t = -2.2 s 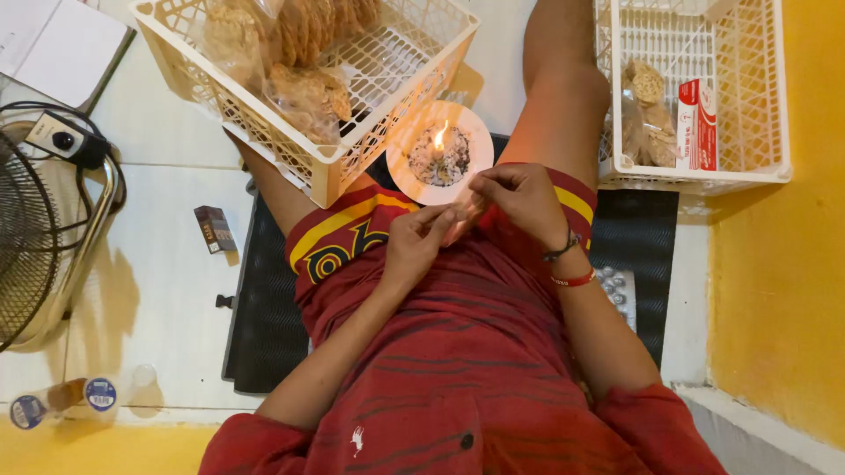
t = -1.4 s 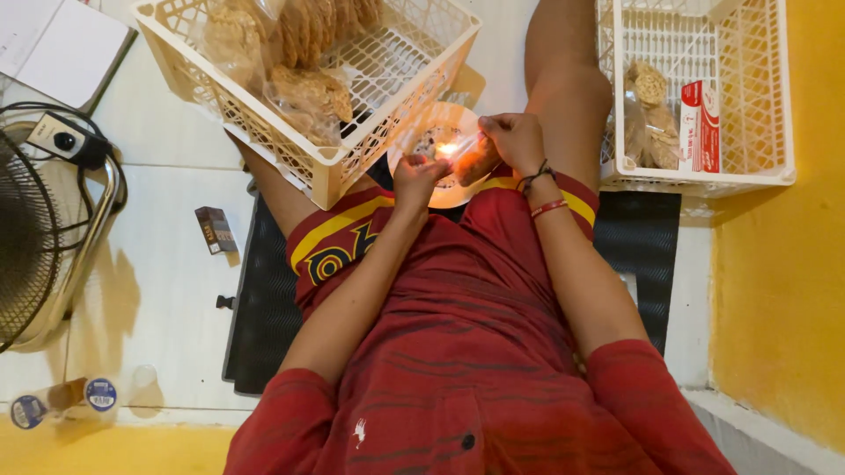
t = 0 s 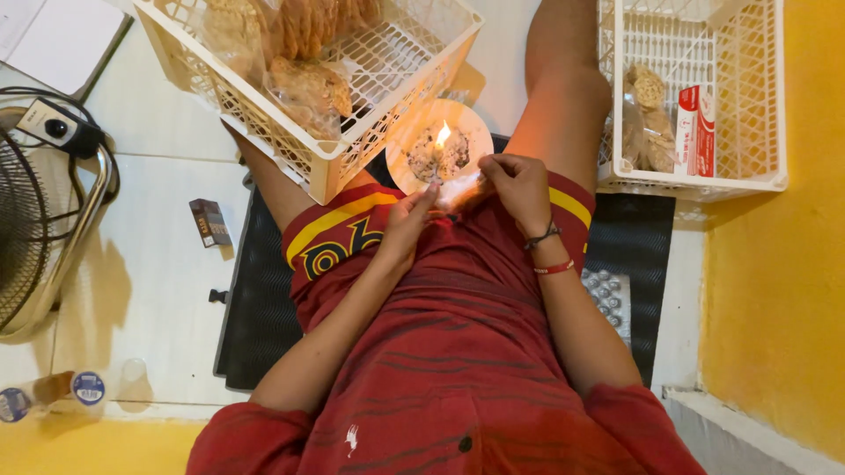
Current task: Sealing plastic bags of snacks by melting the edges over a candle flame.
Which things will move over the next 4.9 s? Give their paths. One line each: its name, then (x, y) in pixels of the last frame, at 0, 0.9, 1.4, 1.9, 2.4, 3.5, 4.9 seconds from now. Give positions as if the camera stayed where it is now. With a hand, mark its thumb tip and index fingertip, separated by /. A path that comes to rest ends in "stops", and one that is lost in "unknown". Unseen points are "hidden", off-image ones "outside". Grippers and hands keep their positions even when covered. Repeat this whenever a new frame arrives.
clear bag of crackers: (463, 194) (454, 185) (477, 221) (472, 205) (460, 175) (467, 225) (459, 212)
left hand: (441, 184)/(445, 200) (430, 195)/(428, 198) (462, 209)/(471, 205) (447, 198)/(457, 199) (440, 159)/(440, 165) (450, 215)/(460, 211) (451, 196)/(450, 193)
right hand: (485, 156)/(484, 157) (473, 154)/(472, 157) (493, 189)/(490, 191) (487, 169)/(485, 170) (486, 138)/(484, 143) (489, 198)/(484, 203) (470, 188)/(468, 190)

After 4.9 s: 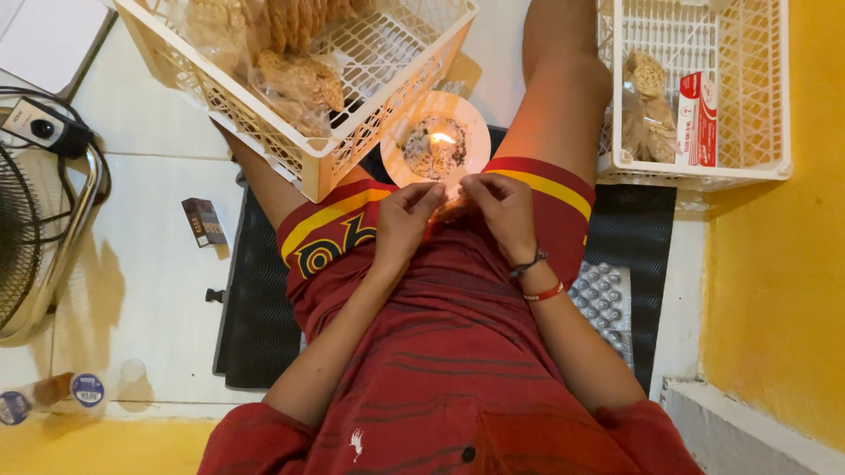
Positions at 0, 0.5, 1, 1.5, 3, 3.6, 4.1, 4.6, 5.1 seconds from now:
clear bag of crackers: (453, 205) (444, 182) (432, 185) (432, 185) (449, 176) (452, 171) (432, 184) (449, 172) (441, 198)
left hand: (445, 188)/(444, 185) (430, 159)/(420, 156) (411, 170)/(394, 166) (408, 170)/(388, 168) (424, 156)/(404, 155) (435, 153)/(413, 155) (410, 176)/(389, 176) (426, 152)/(405, 151) (424, 199)/(401, 190)
right hand: (464, 179)/(462, 181) (456, 145)/(456, 148) (439, 150)/(439, 153) (440, 149)/(442, 152) (461, 139)/(461, 141) (465, 132)/(463, 140) (444, 156)/(446, 161) (465, 137)/(464, 144) (455, 174)/(455, 166)

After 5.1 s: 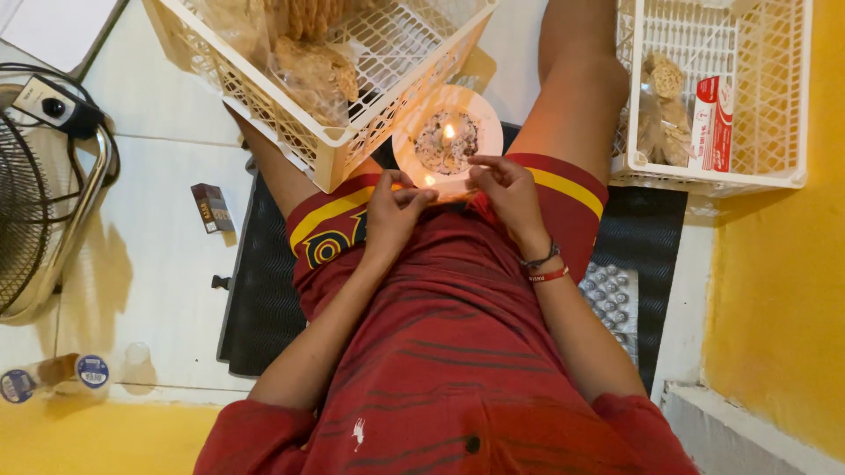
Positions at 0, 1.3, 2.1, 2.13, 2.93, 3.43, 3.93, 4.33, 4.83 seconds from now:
clear bag of crackers: (452, 193) (439, 207) (624, 146) (656, 133) (669, 89) stops
clear bag of crackers: (313, 79) (313, 79) (313, 79) (313, 79) (313, 79) (313, 79) (383, 190) (458, 308) (499, 308)
left hand: (434, 192)/(411, 183) (442, 211)/(427, 200) (436, 206)/(425, 181) (437, 206)/(427, 182) (455, 208)/(457, 199) (290, 100)/(321, 44) unknown
right hand: (467, 169)/(467, 160) (441, 207)/(441, 195) (695, 118)/(700, 119) (731, 107)/(735, 110) (723, 165)/(721, 158) (594, 177)/(584, 174) (554, 198)/(543, 197) (457, 293)/(456, 239) (574, 388)/(612, 299)

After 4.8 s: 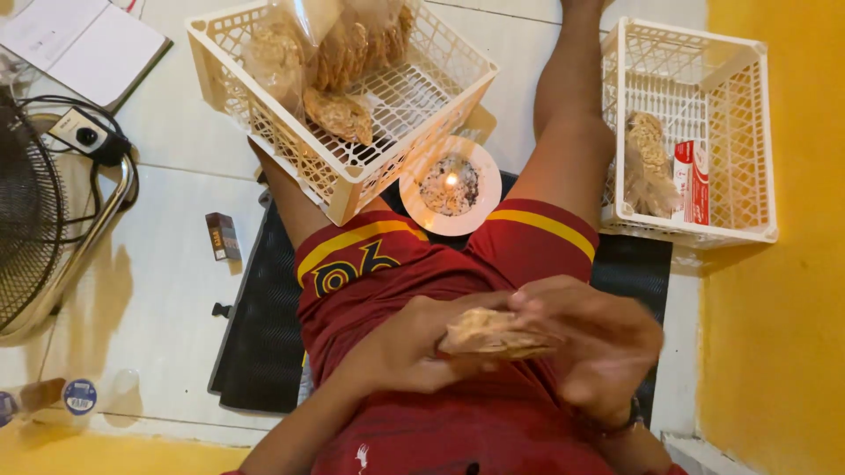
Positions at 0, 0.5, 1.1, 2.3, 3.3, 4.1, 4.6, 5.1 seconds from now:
clear bag of crackers: (499, 332) (499, 329) (480, 287) (486, 292) (480, 293) (490, 289) (496, 322) (461, 266)
left hand: (487, 358)/(511, 303) (493, 366)/(505, 311) (477, 308)/(487, 270) (502, 312)/(504, 282) (486, 293)/(484, 275) (476, 257)/(493, 255) (482, 271)/(492, 268) (420, 218)/(439, 216)
right hand: (570, 394)/(601, 316) (538, 302)/(508, 295) (524, 266)/(513, 257) (492, 291)/(498, 256) (515, 254)/(502, 234) (516, 275)/(502, 253) (527, 275)/(502, 262) (466, 305)/(464, 257)

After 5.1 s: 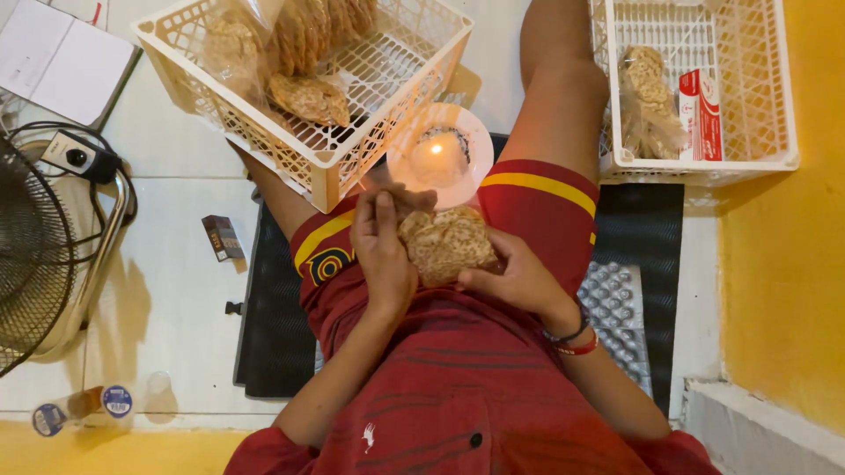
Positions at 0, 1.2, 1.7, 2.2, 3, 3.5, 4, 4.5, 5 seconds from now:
clear bag of crackers: (446, 240) (445, 232) (452, 256) (449, 257) (466, 269) (467, 257) (470, 298) (488, 305) (481, 268)
left hand: (390, 197)/(410, 192) (454, 235)/(449, 203) (435, 239)/(454, 217) (431, 223)/(443, 204) (444, 228)/(461, 221) (448, 239)/(468, 229) (441, 272)/(470, 280) (438, 285)/(461, 289) (471, 290)/(456, 277)
right hand: (456, 279)/(451, 230) (499, 258)/(510, 180) (477, 215)/(473, 195) (471, 224)/(462, 204) (493, 243)/(473, 225) (500, 272)/(479, 215) (522, 287)/(488, 276) (588, 305)/(505, 295) (521, 280)/(502, 241)

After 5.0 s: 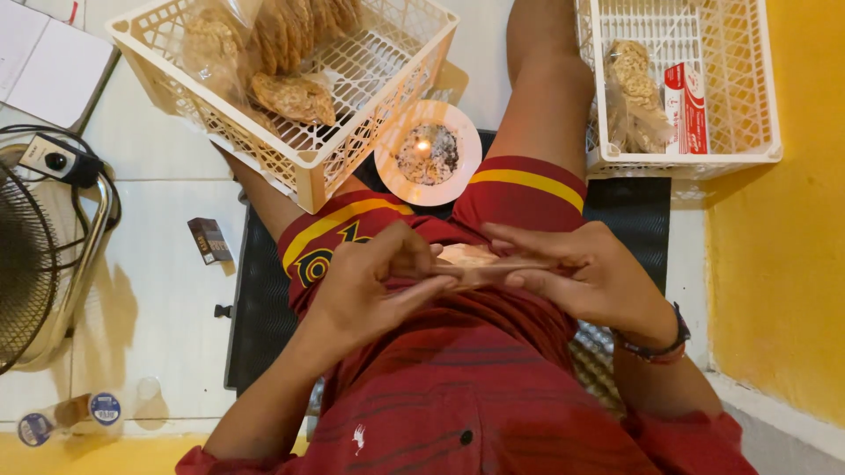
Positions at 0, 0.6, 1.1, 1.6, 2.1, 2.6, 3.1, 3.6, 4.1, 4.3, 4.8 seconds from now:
clear bag of crackers: (469, 267) (469, 271) (491, 268) (480, 278) (478, 277) (482, 264) (502, 272) (501, 273) (462, 304) (464, 314) (474, 317)
left hand: (458, 289)/(444, 276) (429, 287)/(448, 271) (462, 282)/(487, 266) (476, 285)/(461, 277) (468, 272)/(452, 274) (453, 269)/(487, 248) (459, 254)/(504, 250) (447, 258)/(491, 272) (430, 295)/(484, 303) (420, 310)/(473, 308) (422, 328)/(467, 340)
right hand: (510, 278)/(489, 239) (516, 284)/(494, 262) (523, 284)/(490, 263) (485, 299)/(512, 283) (505, 285)/(501, 285) (520, 271)/(498, 269) (535, 277)/(505, 275) (561, 323)/(495, 242) (488, 323)/(465, 305) (465, 329)/(462, 315) (460, 350)/(500, 310)

